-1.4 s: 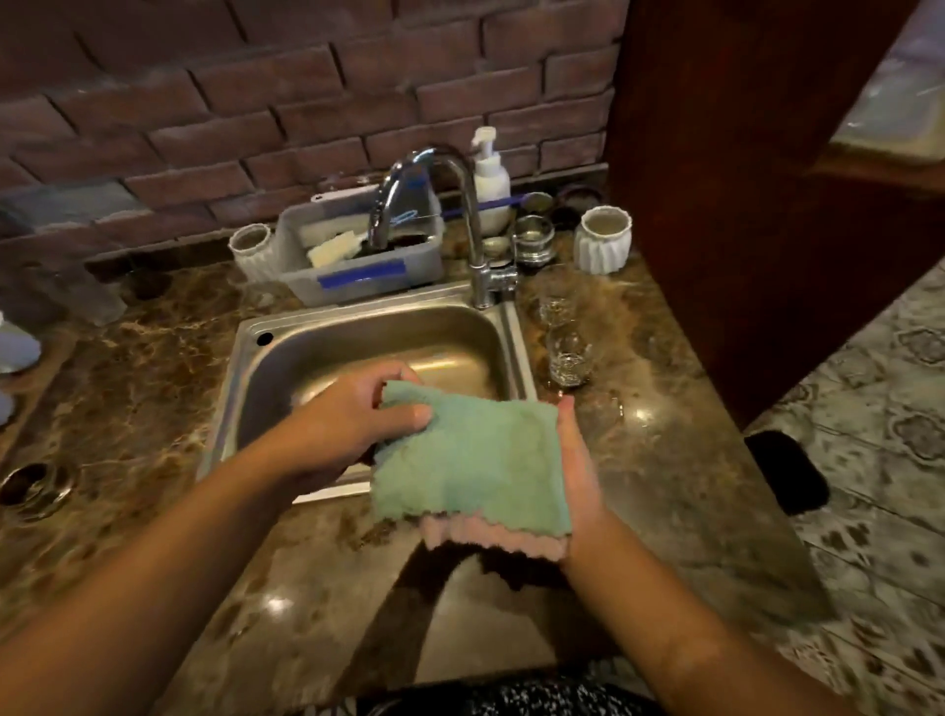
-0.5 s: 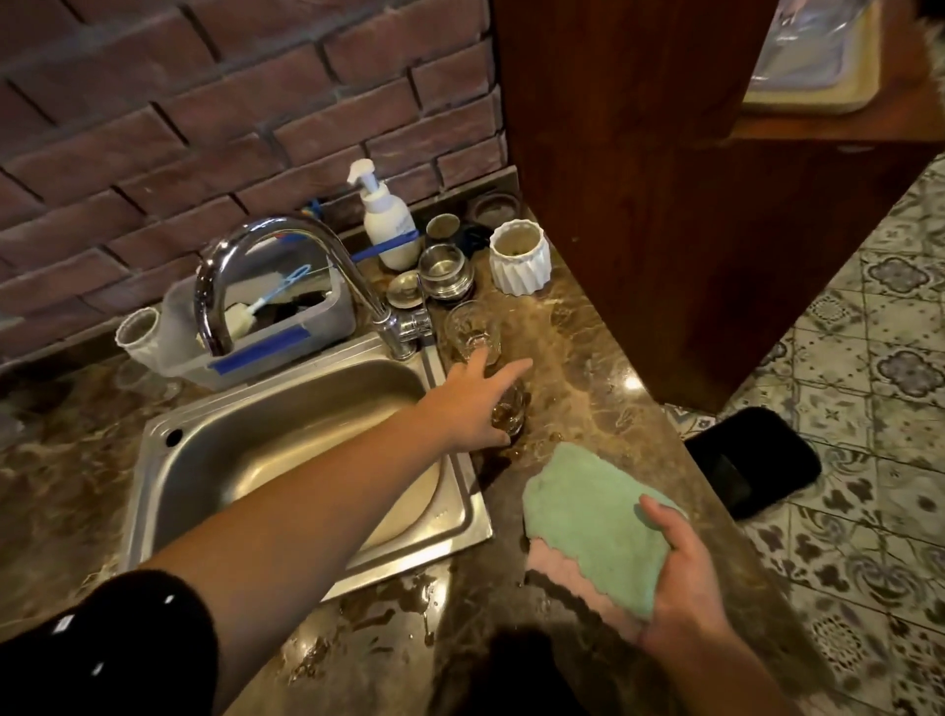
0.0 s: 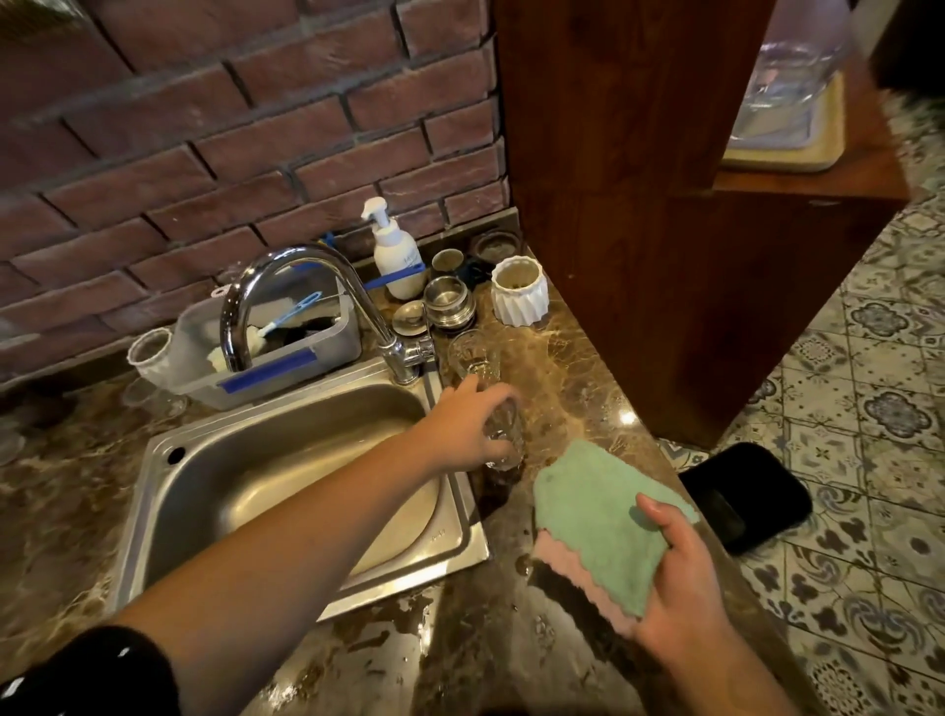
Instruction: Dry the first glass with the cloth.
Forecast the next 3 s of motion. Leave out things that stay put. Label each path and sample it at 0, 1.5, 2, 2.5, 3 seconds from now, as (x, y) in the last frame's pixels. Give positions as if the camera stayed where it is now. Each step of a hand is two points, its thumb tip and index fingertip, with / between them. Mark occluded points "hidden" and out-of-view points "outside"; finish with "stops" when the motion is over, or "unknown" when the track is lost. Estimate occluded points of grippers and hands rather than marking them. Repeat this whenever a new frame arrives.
green and pink cloth: (601, 528) outside outside outside outside
clear drinking glass: (499, 433) outside outside outside outside
left hand: (512, 448)/(522, 401) outside outside outside outside
right hand: (630, 500)/(595, 481) outside outside outside outside

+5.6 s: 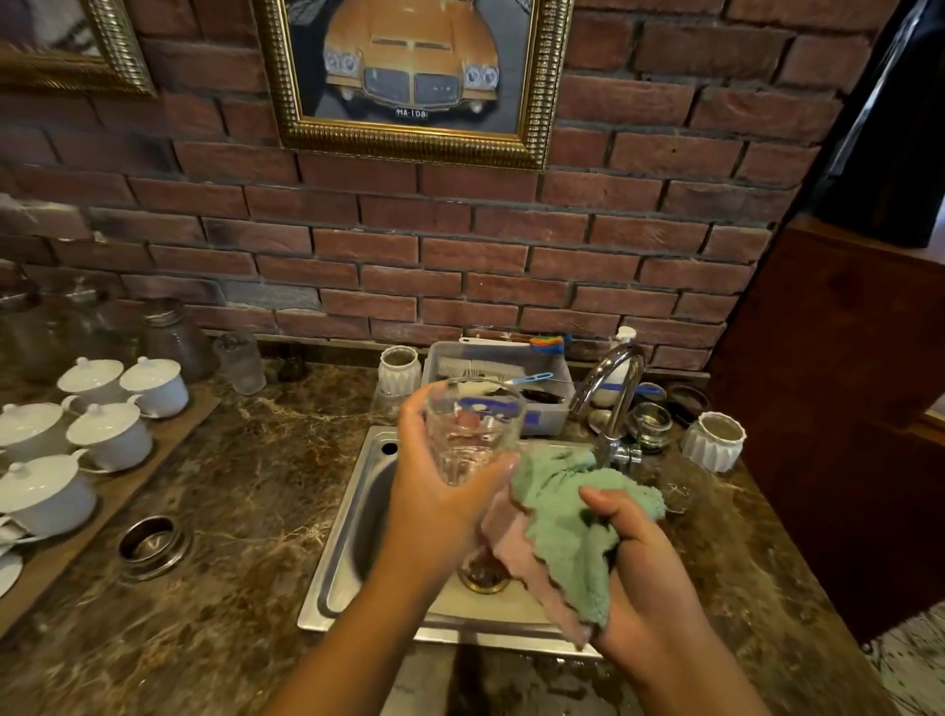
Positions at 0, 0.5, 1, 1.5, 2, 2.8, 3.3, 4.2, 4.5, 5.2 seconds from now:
green and pink cloth: (569, 524) (595, 591) (579, 491) (519, 522) (508, 533) (524, 530) (510, 546) (539, 551) (544, 542) (546, 546)
clear drinking glass: (472, 433) (477, 527) (517, 551) (475, 569) (475, 527) (488, 518) (497, 516) (510, 531) (511, 531) (527, 520)
left hand: (519, 461)/(456, 386) (504, 576)/(474, 479) (535, 555)/(517, 505) (477, 502)/(498, 516) (480, 497)/(491, 483) (458, 469)/(488, 473) (472, 464)/(495, 483) (502, 475)/(516, 497) (507, 494)/(511, 484) (494, 463)/(515, 489)
right hand: (565, 496)/(518, 480) (587, 561)/(579, 573) (579, 497)/(557, 474) (514, 565)/(488, 547) (483, 555)/(473, 546) (486, 530)/(481, 516) (481, 571)/(463, 563) (501, 581)/(498, 580) (539, 487)/(505, 477) (508, 565)/(489, 544)

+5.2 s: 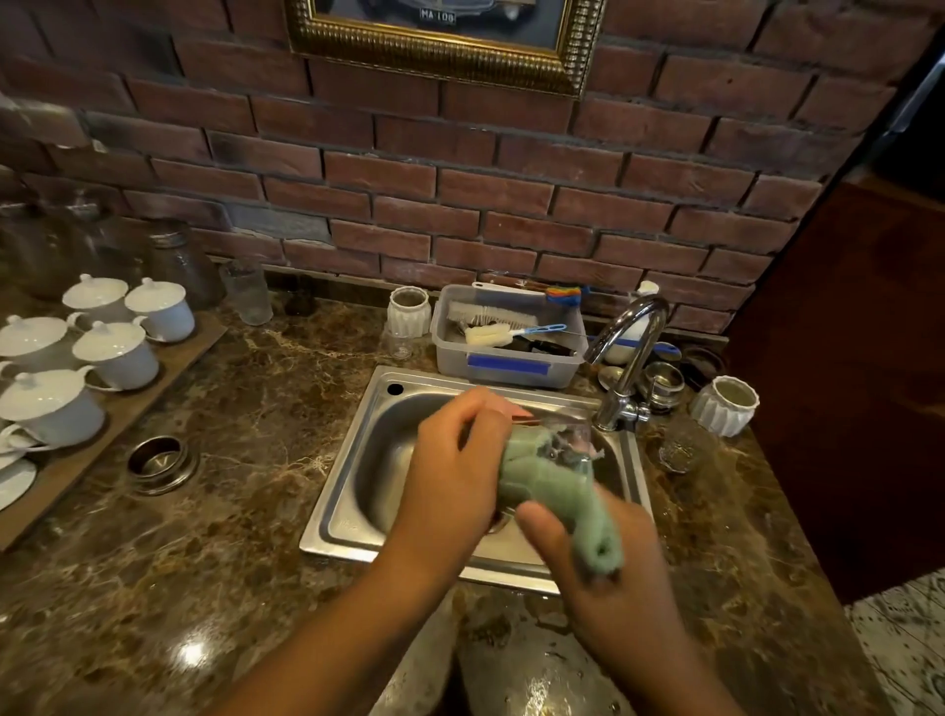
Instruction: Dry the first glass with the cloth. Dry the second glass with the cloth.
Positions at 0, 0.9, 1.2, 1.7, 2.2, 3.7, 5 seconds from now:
green and pink cloth: (557, 487) (570, 491) (588, 485) (519, 595) (414, 646) (370, 646) (775, 552)
clear drinking glass: (539, 461) (519, 541) (504, 509) (488, 500) (354, 580) (180, 561) (180, 561)
left hand: (506, 401)/(526, 429) (504, 461)/(578, 528) (497, 460)/(522, 479) (533, 566)/(482, 447) (378, 630)/(348, 537) (291, 502)/(375, 532) (720, 445)/(723, 428)
right hand: (516, 503)/(497, 481) (561, 462)/(533, 472) (608, 481)/(578, 467) (542, 517)/(482, 518) (417, 576)/(374, 589) (384, 643)/(344, 597) (796, 557)/(761, 520)

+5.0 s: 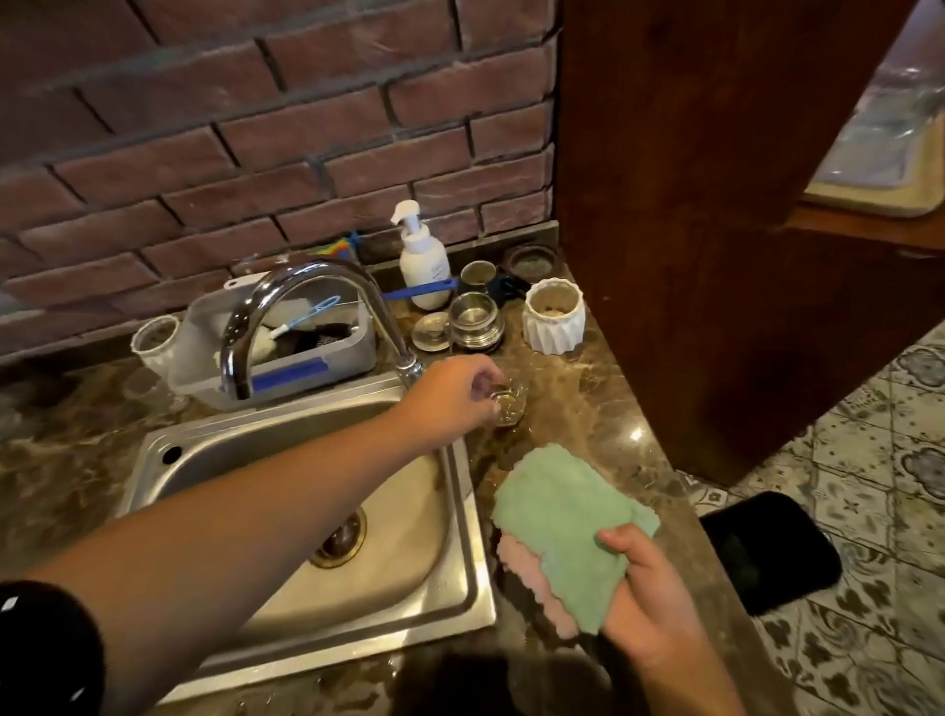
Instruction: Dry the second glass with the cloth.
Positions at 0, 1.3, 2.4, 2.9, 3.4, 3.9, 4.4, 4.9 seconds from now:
green and pink cloth: (569, 531) (372, 457) outside outside outside outside outside outside
clear drinking glass: (505, 399) (393, 425) (84, 516) outside (54, 559) outside (55, 594) outside
left hand: (500, 404)/(505, 377) (338, 361)/(388, 358) outside unknown
right hand: (588, 534)/(557, 488) (325, 517)/(346, 409) outside unknown

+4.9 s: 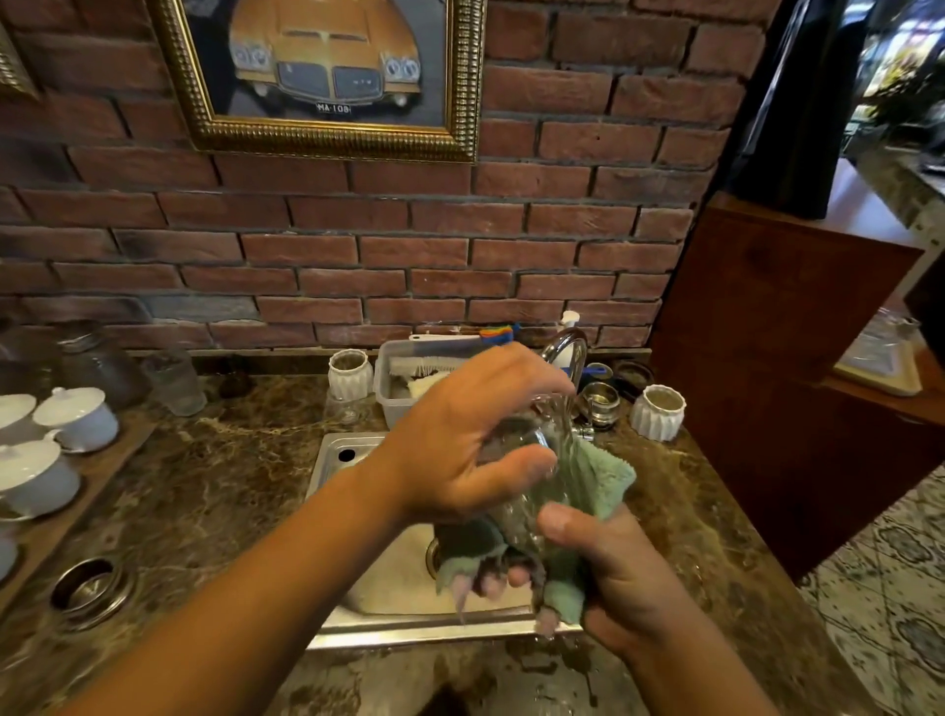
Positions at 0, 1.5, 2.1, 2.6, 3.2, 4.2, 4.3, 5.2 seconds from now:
green and pink cloth: (576, 502) (524, 422) (484, 539) (485, 534) (504, 529) (529, 526) (534, 529) (568, 525)
clear drinking glass: (529, 465) (462, 523) (451, 528) (465, 517) (476, 518) (498, 515) (502, 519) (538, 513)
left hand: (559, 433)/(565, 383) (477, 538)/(466, 489) (456, 505)/(465, 499) (455, 462)/(475, 482) (449, 481)/(464, 485) (471, 482)/(485, 480) (481, 491)/(492, 486) (516, 479)/(518, 481)
right hand: (526, 535)/(511, 461) (505, 448)/(495, 421) (456, 574)/(442, 568) (457, 557)/(448, 565) (469, 520)/(446, 498) (484, 508)/(470, 494) (497, 500)/(477, 487) (538, 494)/(505, 484)

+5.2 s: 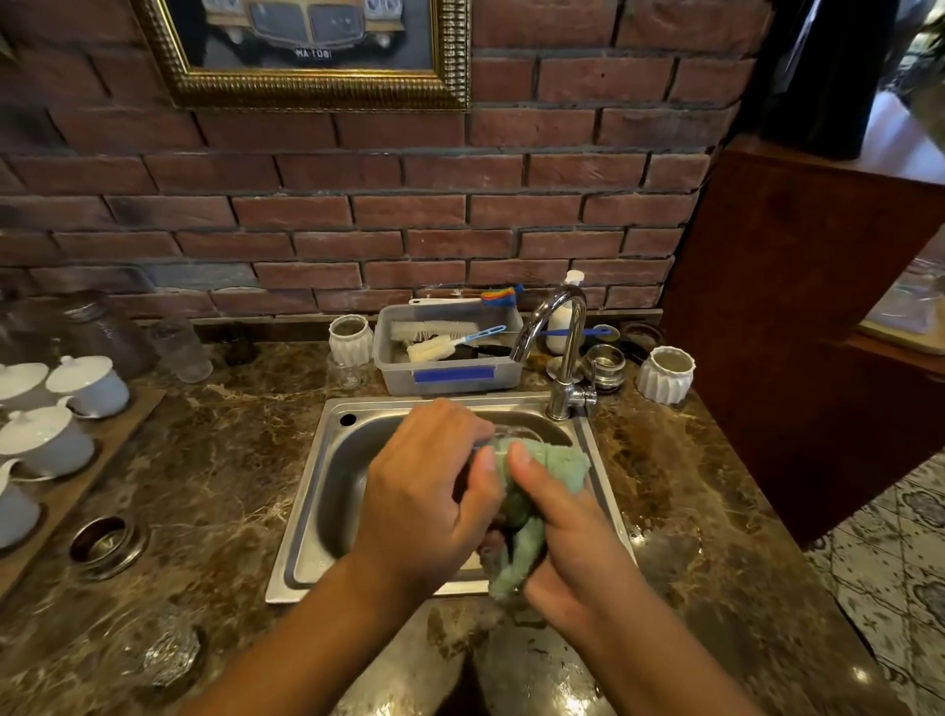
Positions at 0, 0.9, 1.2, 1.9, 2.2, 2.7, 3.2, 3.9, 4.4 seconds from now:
green and pink cloth: (534, 484) (522, 483) (521, 473) (492, 488) (479, 485) (447, 464) (431, 649) (355, 675) (319, 653)
clear drinking glass: (505, 472) (487, 469) (477, 466) (456, 475) (444, 505) (414, 541) (377, 563) (281, 657) (246, 643)
left hand: (479, 438)/(487, 440) (448, 426)/(474, 425) (458, 436)/(485, 430) (401, 441)/(437, 432) (440, 485)/(463, 460) (375, 467)/(466, 498) (412, 612)/(367, 534) (312, 704)/(271, 612) (272, 677)/(240, 609)
right hand: (500, 452)/(475, 443) (475, 461)/(458, 455) (476, 460)/(470, 450) (450, 480)/(440, 477) (439, 487)/(445, 512) (445, 439)/(430, 452) (424, 573)/(407, 583) (343, 642)/(337, 644) (325, 615)/(324, 622)

